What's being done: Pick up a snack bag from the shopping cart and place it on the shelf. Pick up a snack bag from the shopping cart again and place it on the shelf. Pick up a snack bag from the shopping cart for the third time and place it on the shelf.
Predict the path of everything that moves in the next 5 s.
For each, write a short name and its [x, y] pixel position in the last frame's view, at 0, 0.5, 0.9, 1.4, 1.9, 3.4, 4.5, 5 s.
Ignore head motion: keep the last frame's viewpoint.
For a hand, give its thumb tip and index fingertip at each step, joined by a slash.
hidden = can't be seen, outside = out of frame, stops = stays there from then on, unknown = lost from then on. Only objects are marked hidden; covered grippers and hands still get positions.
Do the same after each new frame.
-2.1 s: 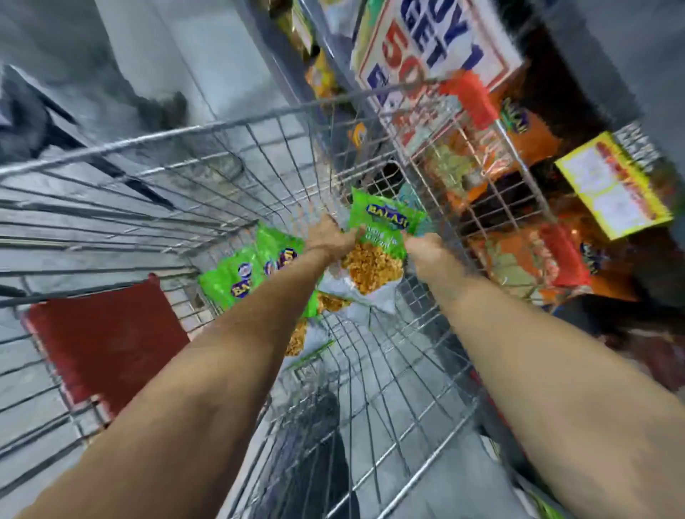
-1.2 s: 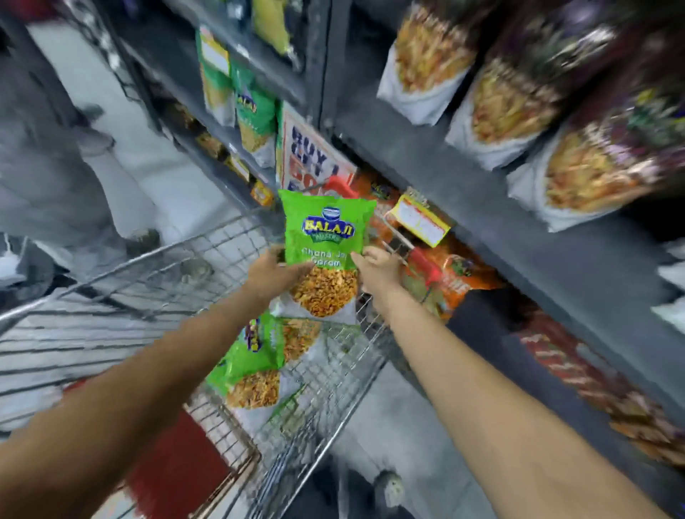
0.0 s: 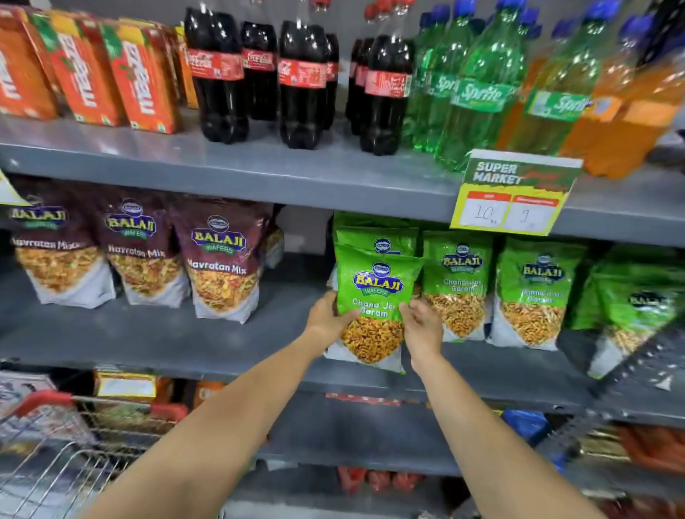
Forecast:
green Balaji snack bag: outside outside outside outside outside [425, 306] [467, 317] hidden
left hand: [360, 315]/[351, 302] [293, 303]/[266, 259] outside outside outside [385, 306]/[372, 311] [397, 308]/[387, 302] [75, 501]/[21, 471]
right hand: [401, 306]/[399, 313] [339, 271]/[362, 239] [46, 371]/[38, 324] outside outside [467, 311]/[460, 324] [471, 294]/[486, 274] [136, 414]/[125, 371]

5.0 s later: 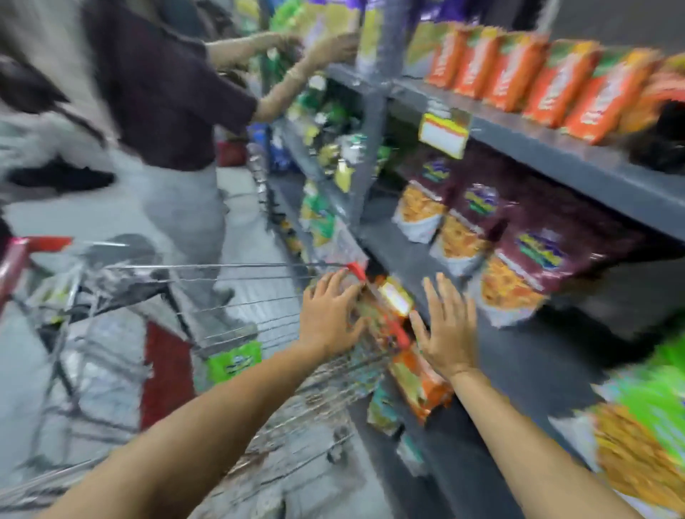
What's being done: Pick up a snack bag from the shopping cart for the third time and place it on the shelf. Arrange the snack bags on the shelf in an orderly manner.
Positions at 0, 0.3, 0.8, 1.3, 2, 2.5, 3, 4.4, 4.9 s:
green Balaji snack bag: [238, 375] [238, 375] [240, 378] [248, 384] [346, 276] outside outside outside outside
left hand: [364, 321]/[359, 286] [266, 320]/[255, 295] [244, 368]/[217, 380] [241, 374]/[229, 389] [338, 271]/[333, 259] outside outside outside outside
right hand: [415, 309]/[425, 282] [286, 306]/[290, 282] [252, 359]/[257, 353] [258, 370]/[259, 373] [369, 271]/[367, 282] outside outside outside outside

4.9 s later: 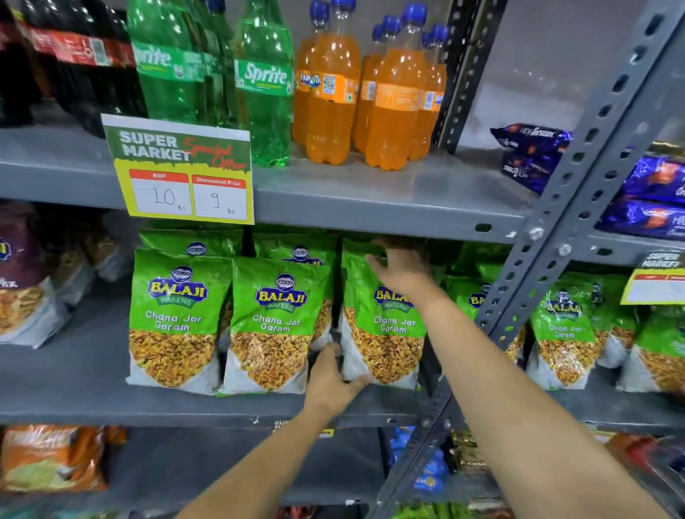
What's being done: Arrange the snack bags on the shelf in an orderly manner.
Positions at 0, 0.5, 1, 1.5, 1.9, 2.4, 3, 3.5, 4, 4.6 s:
green Balaji snack bag: [275, 326] [275, 326] [275, 326] [274, 326] [291, 317] stops
left hand: [373, 376]/[344, 350] [373, 375]/[352, 329] [374, 383]/[406, 374] [301, 384]/[230, 349] [319, 375]/[237, 342] [324, 373]/[237, 346] [325, 379]/[238, 355] [282, 418]/[312, 385] [273, 402]/[296, 377] [160, 383]/[141, 355]
right hand: [367, 254]/[374, 245] [377, 253]/[373, 251] [417, 267]/[419, 265] [299, 267]/[303, 269] [325, 255]/[329, 264] [261, 256]/[267, 257] [262, 252]/[268, 255] [325, 266]/[334, 263] [326, 255]/[333, 252] [173, 399]/[221, 358]

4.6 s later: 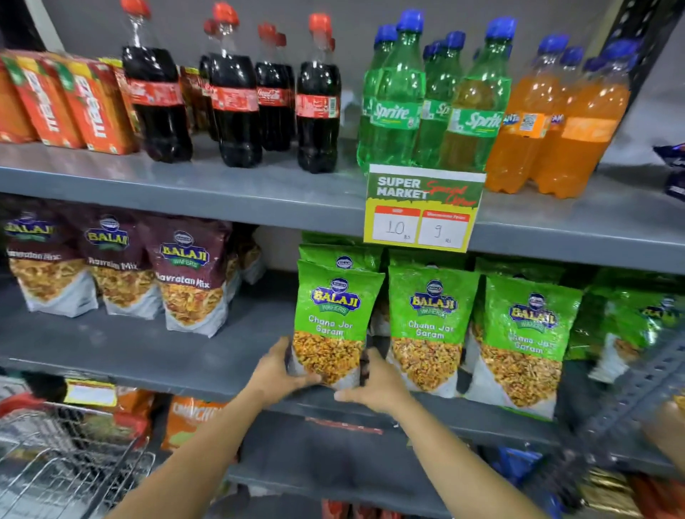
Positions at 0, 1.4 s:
left hand: [320, 380]/[298, 352] [326, 284]/[298, 264]
right hand: [333, 395]/[362, 362] [354, 330]/[380, 321]

